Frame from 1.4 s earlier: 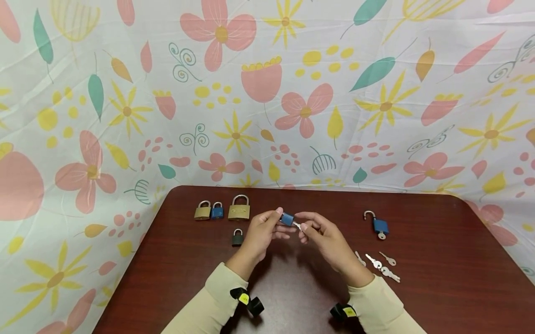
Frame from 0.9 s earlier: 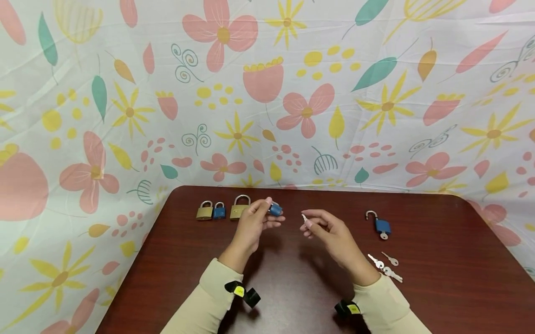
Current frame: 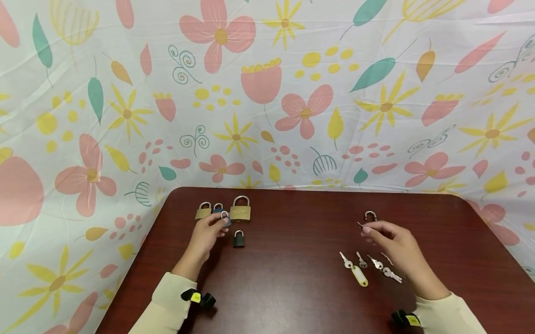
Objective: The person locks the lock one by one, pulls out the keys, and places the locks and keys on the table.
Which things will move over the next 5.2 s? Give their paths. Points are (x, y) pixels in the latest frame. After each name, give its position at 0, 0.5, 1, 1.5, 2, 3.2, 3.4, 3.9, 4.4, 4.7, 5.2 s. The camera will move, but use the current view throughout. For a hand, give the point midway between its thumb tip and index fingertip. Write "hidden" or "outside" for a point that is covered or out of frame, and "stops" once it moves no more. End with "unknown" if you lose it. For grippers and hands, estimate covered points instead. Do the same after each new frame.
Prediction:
small blue padlock: (226, 220) (216, 234) (219, 239) stops
small silver key: (361, 225) (394, 238) (400, 250) (398, 254) (399, 255) stops
larger blue padlock: (377, 221) (377, 221) (377, 221) (377, 221) (377, 221) (380, 225) (380, 224) (379, 222) (375, 222) (363, 221) (341, 227)
left hand: (236, 216) (227, 230) (229, 234) (229, 235) (229, 235) (228, 237) (227, 234) (225, 228) (242, 221) (261, 215) (292, 217)
right hand: (373, 228) (404, 239) (413, 252) (410, 255) (410, 251) (388, 225) (386, 225) (387, 225) (382, 225) (369, 224) (345, 231)

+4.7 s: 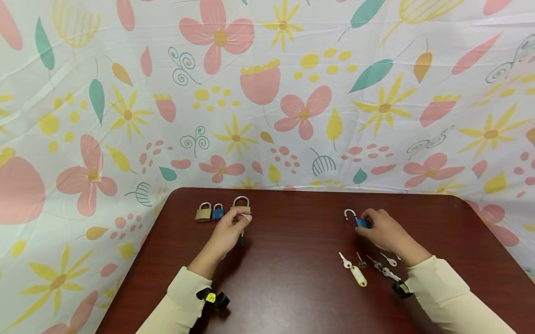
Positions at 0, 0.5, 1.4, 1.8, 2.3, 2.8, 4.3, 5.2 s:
larger blue padlock: (361, 222) (338, 228) (308, 230) (301, 224) (299, 224) (299, 224) (291, 217) (284, 212)
left hand: (260, 215) (290, 217) (299, 224) (294, 217) (293, 213) (298, 217) (289, 211) (281, 206)
right hand: (368, 225) (343, 231) (313, 231) (310, 222) (306, 225) (307, 226) (311, 222) (308, 221)

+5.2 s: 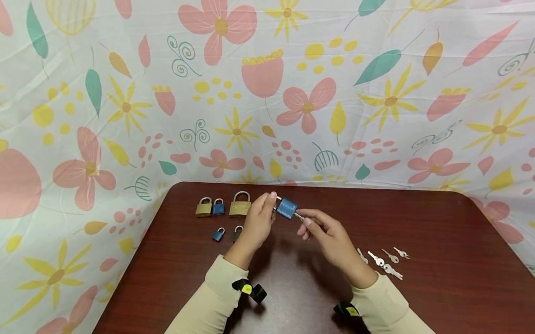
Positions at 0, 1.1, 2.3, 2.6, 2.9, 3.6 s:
larger blue padlock: (286, 208) (233, 210) (204, 227) (204, 230) stops
round-headed silver key: (300, 217) (360, 217) (409, 244) stops
left hand: (283, 203) (236, 200) (216, 225) (216, 228) (214, 228) (211, 227)
right hand: (310, 217) (372, 220) (420, 245) stops

